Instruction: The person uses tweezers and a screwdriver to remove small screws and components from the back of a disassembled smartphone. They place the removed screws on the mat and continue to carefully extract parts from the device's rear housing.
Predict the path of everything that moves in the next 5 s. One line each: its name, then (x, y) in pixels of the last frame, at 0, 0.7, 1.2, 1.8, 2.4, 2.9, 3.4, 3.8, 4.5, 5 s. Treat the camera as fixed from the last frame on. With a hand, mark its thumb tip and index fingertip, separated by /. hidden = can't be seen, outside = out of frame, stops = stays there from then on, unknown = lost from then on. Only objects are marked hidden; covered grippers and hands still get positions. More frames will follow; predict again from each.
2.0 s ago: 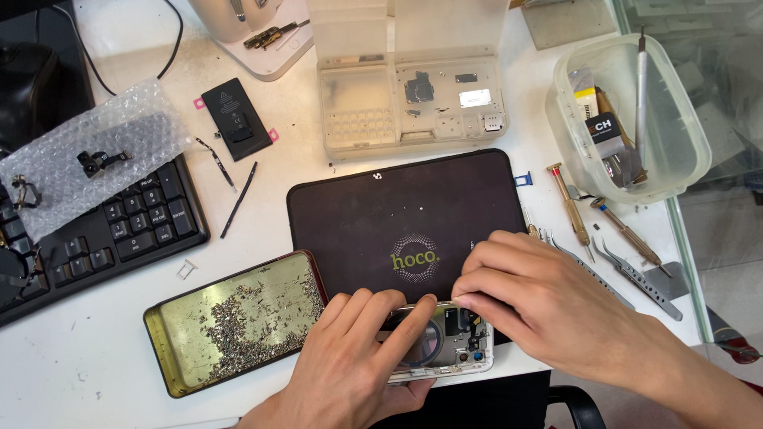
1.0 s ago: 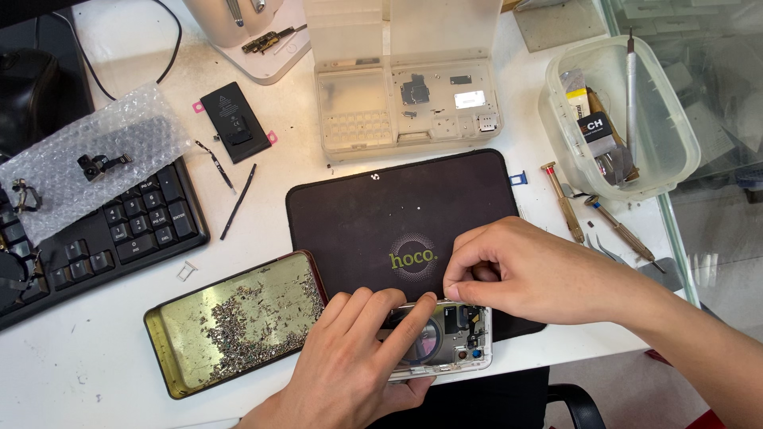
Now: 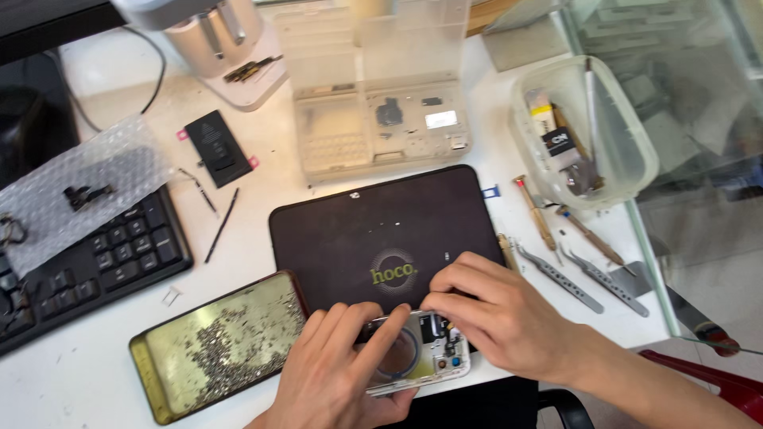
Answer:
curved metal tweezers: (563, 279) (578, 261) (611, 237) (591, 253) (586, 267) (566, 348) stops
left hand: (400, 394)/(402, 308) (410, 372)/(400, 302) (416, 375)/(396, 303) (403, 380)/(408, 297) (410, 386)/(410, 299) (410, 388)/(406, 295) (408, 391)/(402, 295) (418, 394)/(401, 304) (416, 403)/(399, 323) (414, 402)/(395, 327)
right hand: (448, 319)/(429, 303) (555, 267)/(566, 242) (552, 254)/(554, 234) (528, 242)/(528, 227) (529, 250)/(539, 241) (530, 290)/(530, 260) (509, 293)/(496, 284) (455, 298)/(447, 291) (420, 302)/(412, 296) (418, 306)/(409, 298)

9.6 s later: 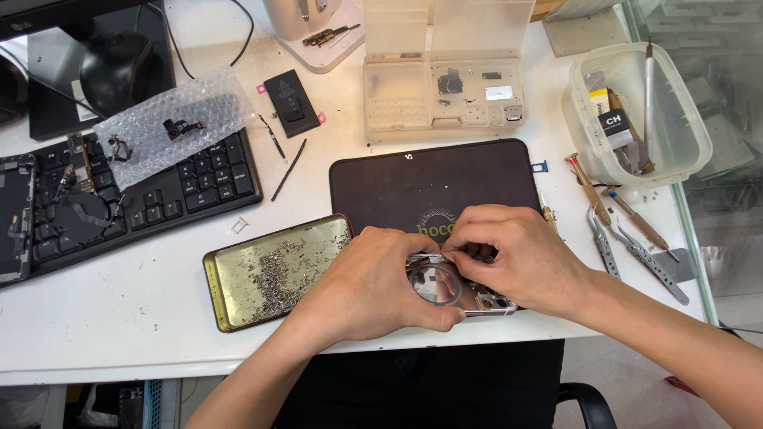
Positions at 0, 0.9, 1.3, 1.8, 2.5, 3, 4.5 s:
right hand: (452, 261)/(451, 255) (451, 262)/(448, 254) (449, 262)/(442, 254) (459, 261)/(450, 252) (454, 262)/(456, 252) (453, 264)/(450, 252) (468, 265)/(453, 252)

